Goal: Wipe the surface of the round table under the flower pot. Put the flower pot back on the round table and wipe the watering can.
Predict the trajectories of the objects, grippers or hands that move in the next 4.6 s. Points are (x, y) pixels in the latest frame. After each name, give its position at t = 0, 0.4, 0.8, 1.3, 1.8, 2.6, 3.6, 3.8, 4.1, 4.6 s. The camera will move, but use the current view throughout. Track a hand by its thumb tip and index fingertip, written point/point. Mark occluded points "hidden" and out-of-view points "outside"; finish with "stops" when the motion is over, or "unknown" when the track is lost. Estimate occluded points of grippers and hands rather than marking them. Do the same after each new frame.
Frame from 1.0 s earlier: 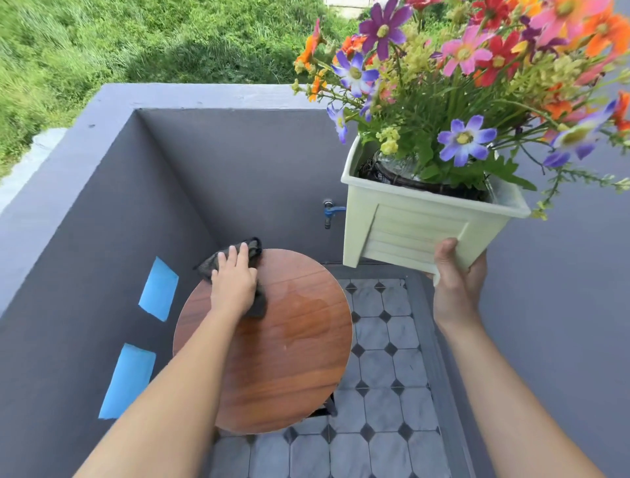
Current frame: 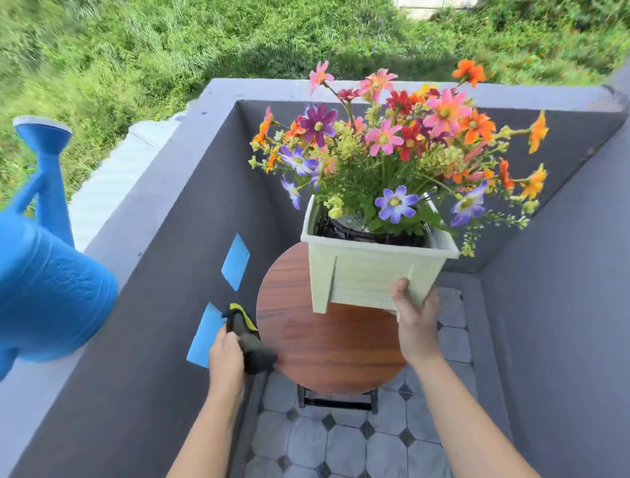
white flower pot with colorful flowers: (379, 227) (351, 243) (353, 260) (353, 289) (346, 279) stops
black and yellow cloth: (248, 343) (281, 309) (284, 311) (284, 322) (268, 326) outside outside outside outside hidden
blue watering can: (44, 281) (44, 281) (44, 281) (44, 281) (44, 281) (44, 281) (44, 281) (44, 281) (35, 323) hidden
left hand: (236, 335)/(236, 319) (281, 295)/(267, 272) (284, 297)/(269, 274) (278, 306)/(274, 287) (262, 323)/(248, 309) outside outside outside outside unknown
right hand: (391, 277)/(393, 265) (366, 290)/(370, 272) (371, 300)/(379, 294) (376, 335)/(383, 334) (376, 358)/(403, 334) outside/(88, 474) outside outside/(8, 194) outside/(14, 193) unknown

